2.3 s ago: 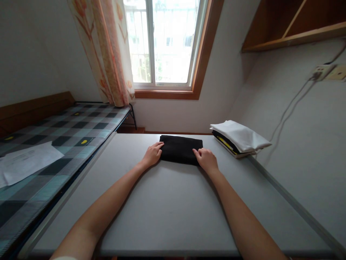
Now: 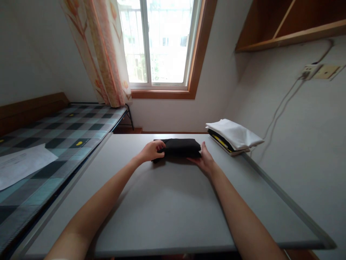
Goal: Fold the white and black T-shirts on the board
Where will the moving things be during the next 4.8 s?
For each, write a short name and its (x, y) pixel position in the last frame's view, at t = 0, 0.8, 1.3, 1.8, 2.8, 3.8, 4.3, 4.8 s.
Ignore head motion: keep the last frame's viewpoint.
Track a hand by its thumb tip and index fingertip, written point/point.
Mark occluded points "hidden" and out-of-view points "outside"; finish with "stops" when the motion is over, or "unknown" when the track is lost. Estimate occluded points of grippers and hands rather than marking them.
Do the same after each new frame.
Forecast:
black T-shirt with pink lettering: (178, 149) (181, 151) hidden hidden (235, 130) (235, 130) (235, 130) (235, 127)
left hand: (163, 153)/(165, 150) (152, 147)/(151, 151) (153, 149)/(153, 151) (153, 150)/(154, 151) (156, 151)/(156, 148) (162, 155)/(159, 146) unknown
right hand: (202, 142)/(192, 145) (196, 147)/(193, 137) unknown

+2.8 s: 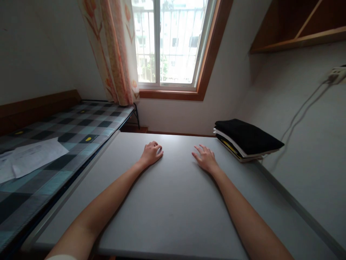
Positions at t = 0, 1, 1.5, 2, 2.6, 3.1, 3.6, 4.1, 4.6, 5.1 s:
black T-shirt with pink lettering: (249, 136) (249, 136) (249, 136) (248, 132) (198, 118) (176, 161) (193, 159) (174, 155) (158, 152) (170, 152)
left hand: (162, 151)/(162, 149) (168, 157)/(165, 147) unknown
right hand: (194, 153)/(195, 147) (190, 157)/(193, 149) (199, 151)/(199, 147) (230, 137)/(241, 130) (206, 128)/(207, 124) (172, 145)/(175, 149) (217, 152)/(217, 150) (184, 160)/(187, 154) (168, 168)/(169, 158) (214, 149)/(218, 138)

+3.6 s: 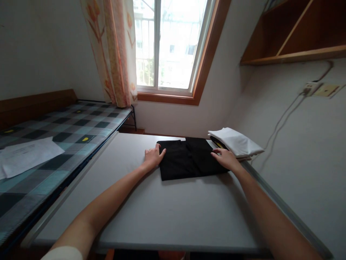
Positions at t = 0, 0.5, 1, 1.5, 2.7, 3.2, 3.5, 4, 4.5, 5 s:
black T-shirt with pink lettering: (190, 159) (172, 154) (158, 152) (169, 152) (167, 160) (174, 158) (178, 143) (172, 153) (170, 154) (172, 130)
left hand: (165, 150)/(160, 147) (151, 142)/(150, 137) (150, 143)/(146, 142) (153, 149)/(152, 145) (154, 145)/(152, 147) (158, 156)/(157, 155) (139, 125)/(137, 126) (128, 121)/(133, 122) (147, 148)/(147, 142) (160, 128)/(160, 126)
right hand: (212, 153)/(211, 151) (182, 160)/(184, 154) (166, 167)/(167, 158) (209, 150)/(212, 140) (165, 142)/(165, 144) (191, 129)/(190, 131) (223, 128)/(221, 130) (214, 144)/(213, 140) (183, 152)/(182, 150) (196, 111)/(196, 105)

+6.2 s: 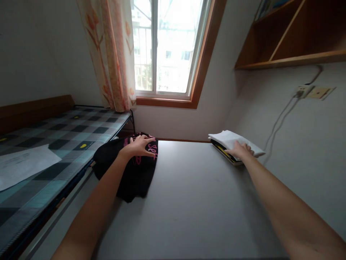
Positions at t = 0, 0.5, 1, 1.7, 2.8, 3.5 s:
black T-shirt with pink lettering: (131, 166) (131, 165) (126, 163) (112, 168) stops
white T-shirt: (236, 142) (228, 138) (186, 153) (181, 163) (182, 159) (182, 171)
left hand: (156, 156)/(155, 139) (148, 158)/(151, 149) (153, 155)/(156, 150) (153, 148)/(149, 144) (142, 143)/(140, 145) (175, 176)/(176, 170)
right hand: (225, 150)/(235, 143) (233, 142)/(233, 143) (187, 162)/(188, 164) (206, 147)/(204, 149) (203, 163)/(204, 165) (186, 153)/(185, 156)

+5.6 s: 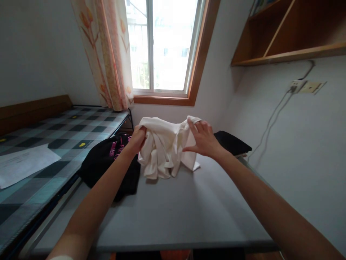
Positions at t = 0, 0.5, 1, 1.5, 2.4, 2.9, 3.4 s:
white T-shirt: (167, 146) (162, 149) (110, 125) (114, 155) (105, 158) stops
plain black T-shirt: (232, 142) (232, 142) (233, 143) (228, 140) (178, 159) (177, 166) (176, 165)
left hand: (153, 124)/(156, 128) (171, 153)/(170, 130) (129, 123)/(116, 102) (137, 143)/(135, 134) (157, 156)/(161, 144) (166, 166)/(178, 160) (170, 166)/(176, 168)
right hand: (183, 145)/(187, 119) (169, 134)/(169, 140) (207, 135)/(211, 135) (227, 144)/(229, 147) (199, 138)/(197, 137) (188, 156)/(184, 148) (195, 154)/(185, 146)

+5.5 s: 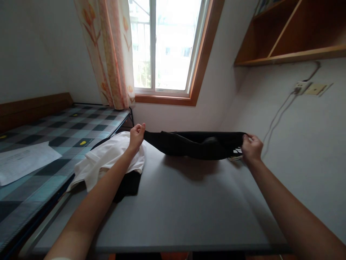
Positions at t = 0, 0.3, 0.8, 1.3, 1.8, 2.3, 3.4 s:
plain black T-shirt: (195, 144) (197, 163) (188, 163) (168, 155) (132, 149) (132, 154) (109, 146)
black T-shirt with yellow and white print: (237, 152) (237, 152) (237, 152) (237, 152) (230, 144) (225, 138) (189, 159)
left hand: (147, 124)/(142, 134) (160, 136)/(154, 138) (170, 138)/(171, 140) (147, 125)/(148, 121) (135, 129)/(133, 126) (137, 146)/(140, 140) (159, 149)/(160, 143)
right hand: (242, 133)/(243, 132) (232, 128)/(228, 124) (185, 140)/(178, 120) (196, 128)/(191, 121) (225, 153)/(231, 146) (232, 142)/(232, 143) (219, 148)/(218, 144)

